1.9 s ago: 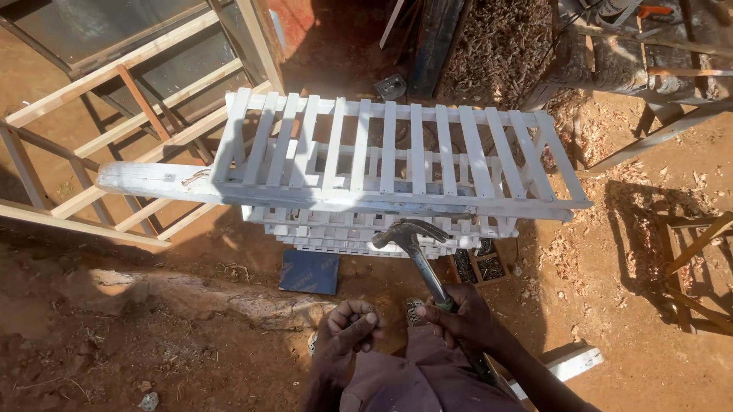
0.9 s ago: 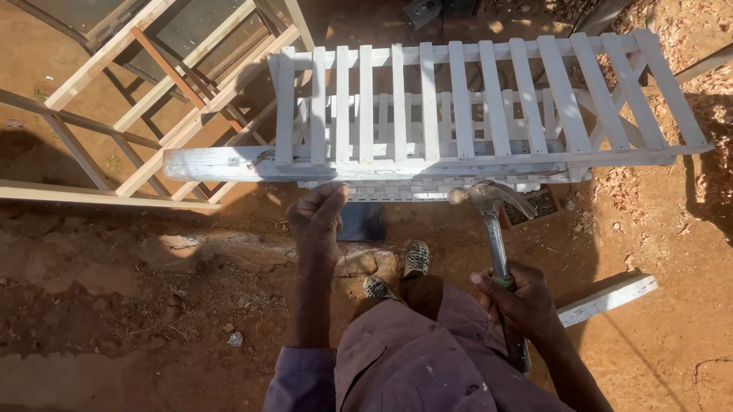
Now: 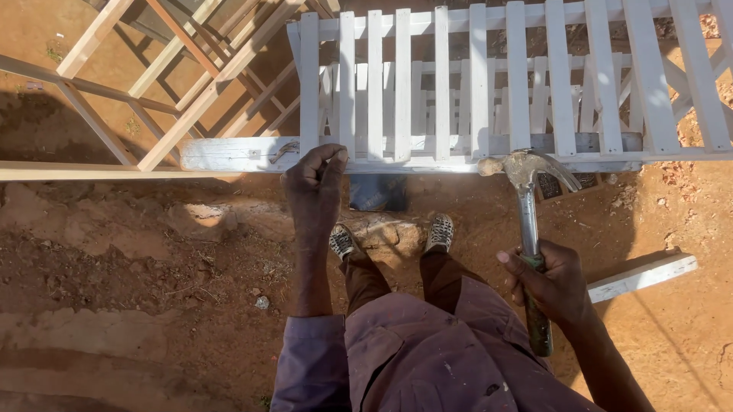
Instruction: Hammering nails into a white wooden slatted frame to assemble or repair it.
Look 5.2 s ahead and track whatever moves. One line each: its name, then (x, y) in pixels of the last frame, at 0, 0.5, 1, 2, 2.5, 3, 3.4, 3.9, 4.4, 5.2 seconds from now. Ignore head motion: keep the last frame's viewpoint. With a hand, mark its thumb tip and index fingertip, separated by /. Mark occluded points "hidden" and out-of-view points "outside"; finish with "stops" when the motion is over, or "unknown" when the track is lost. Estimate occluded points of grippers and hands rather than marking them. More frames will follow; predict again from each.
claw hammer with green grip: (530, 243) (535, 244) (529, 245) (412, 196) (444, 205) (437, 202) (444, 200) (440, 193) (418, 172) (408, 177)
left hand: (341, 152)/(347, 149) (337, 150)/(346, 147) (345, 155)/(351, 147) (348, 157)/(349, 150) (320, 173)/(337, 193) (348, 156)/(349, 149) (346, 148)/(348, 143) (304, 157)/(333, 186) (341, 162)/(340, 159) (347, 158)/(348, 150)
right hand: (506, 254)/(510, 260) (510, 257)/(513, 263) (506, 258)/(508, 266) (411, 197)/(428, 227) (449, 212)/(439, 243) (436, 211)/(438, 250) (447, 212)/(442, 243) (451, 198)/(433, 228) (419, 178)/(422, 221) (410, 185)/(425, 231)

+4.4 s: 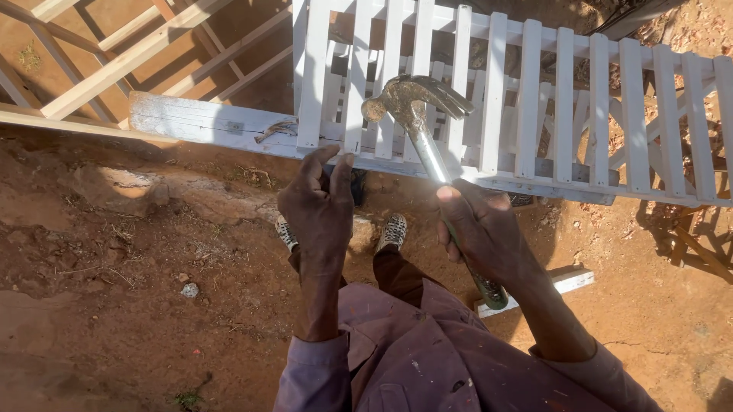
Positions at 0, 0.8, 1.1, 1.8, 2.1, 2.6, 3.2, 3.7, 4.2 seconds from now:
claw hammer with green grip: (441, 181) (433, 185) (437, 190) (438, 186) (422, 194) (424, 194) (453, 166) (420, 195) (424, 186)
left hand: (346, 154)/(342, 150) (352, 150)/(354, 141) (354, 150)/(355, 141) (331, 137)/(329, 182) (335, 137)/(328, 188) (326, 136)/(330, 191) (323, 135)/(334, 188) stops
right hand: (445, 188)/(435, 233) (437, 195)/(441, 245) (443, 197)/(448, 242) (449, 201)/(429, 222) (426, 202)/(435, 227) (430, 197)/(432, 236) (455, 193)/(441, 225) (421, 198)/(433, 228) (429, 198)/(431, 233)

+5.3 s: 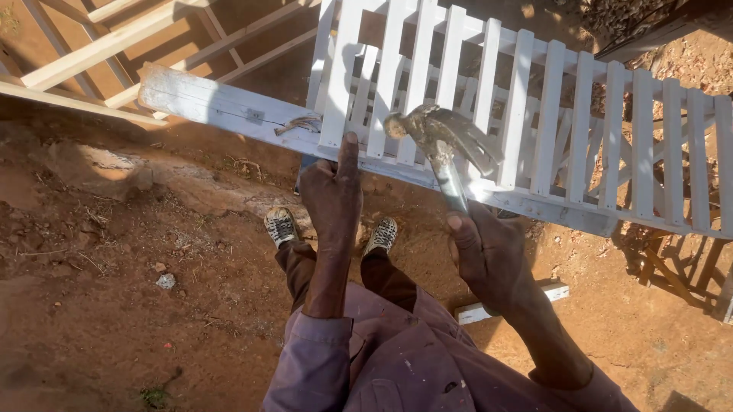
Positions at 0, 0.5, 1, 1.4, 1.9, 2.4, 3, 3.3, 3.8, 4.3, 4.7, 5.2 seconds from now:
claw hammer with green grip: (456, 200) (473, 218) (503, 273) (464, 274) (466, 279) (500, 262) (509, 250) (514, 248) (514, 248) (521, 232) (491, 219) (508, 215)
bunch of small nails: hidden hidden (378, 248) (422, 270) (434, 277) hidden hidden hidden hidden hidden hidden hidden
small steel nail: hidden hidden hidden hidden hidden (463, 270) (420, 157) (419, 154) (419, 150) (413, 155) stops
left hand: (348, 137)/(354, 190) (352, 138)/(352, 194) (370, 228)/(385, 213) (422, 256)/(429, 234) (431, 259)/(441, 248) (468, 269)/(463, 266) (420, 151)/(428, 149) (422, 152)/(429, 150) (419, 151)/(429, 147) (414, 156)/(422, 152) (413, 157)/(418, 150) (406, 152)/(412, 144)
right hand: (455, 210)/(449, 246) (475, 234)/(458, 261) (455, 289)/(459, 284) (451, 278)/(451, 269) (452, 286)/(453, 279) (469, 271)/(467, 268) (484, 255)/(483, 253) (488, 258)/(487, 257) (487, 259)/(486, 260) (529, 243)/(505, 277) (495, 223)/(497, 251) (512, 220)/(496, 272)

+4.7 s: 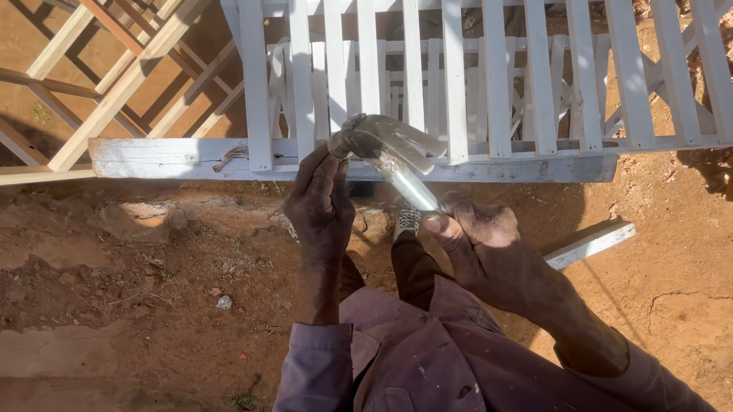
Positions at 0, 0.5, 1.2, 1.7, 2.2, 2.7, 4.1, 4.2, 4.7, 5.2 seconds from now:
claw hammer with green grip: (431, 208) (447, 199) (449, 201) (444, 205) (447, 165) (434, 188) (426, 177) (430, 159) (435, 183) (433, 173)
left hand: (342, 162)/(346, 153) (326, 162)/(331, 153) (342, 153)/(347, 152) (344, 148)/(346, 153) (315, 142)/(334, 199) (312, 149)/(300, 175) (314, 150)/(302, 172) (312, 150)/(307, 172) (317, 151)/(299, 175) (313, 150)/(307, 171)
right hand: (430, 213)/(447, 239) (449, 205)/(450, 261) (457, 209)/(443, 243) (447, 212)/(444, 254) (460, 178)/(442, 223) (433, 194)/(453, 229) (425, 183)/(448, 219) (435, 173)/(446, 212) (426, 189)/(466, 215) (431, 178)/(455, 212)

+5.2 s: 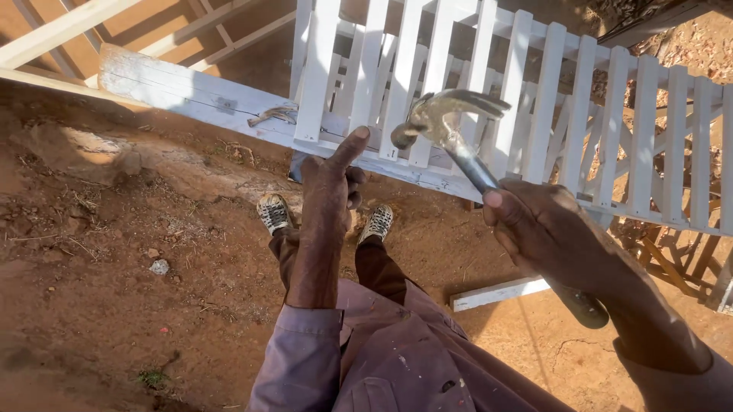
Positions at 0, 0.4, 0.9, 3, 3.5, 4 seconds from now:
claw hammer with green grip: (489, 190) (494, 181) (481, 192) (484, 149) (513, 137) (539, 126)
left hand: (364, 134)/(334, 152) (362, 134)/(336, 152) (362, 135)/(333, 153) (364, 137)/(363, 181) (370, 140)/(367, 134) (407, 206)/(376, 178)
right hand: (490, 194)/(497, 232) (492, 194)/(493, 234) (479, 198)/(491, 232) (564, 84)/(563, 88) unknown

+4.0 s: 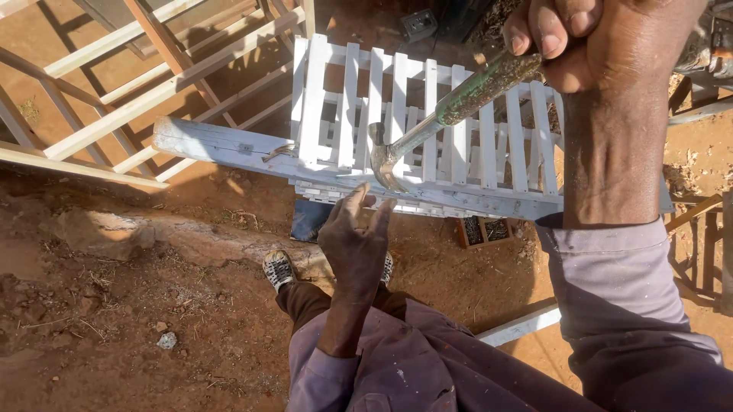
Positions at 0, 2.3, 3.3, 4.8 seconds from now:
claw hammer with green grip: (456, 109) hidden hidden (461, 257)
left hand: (391, 200)/(364, 185) (471, 283)/(480, 271) (447, 288)/(448, 288) (422, 270)/(413, 272)
right hand: outside/(604, 19) (542, 284)/(522, 276) (448, 289)/(449, 290) (417, 275)/(417, 278)

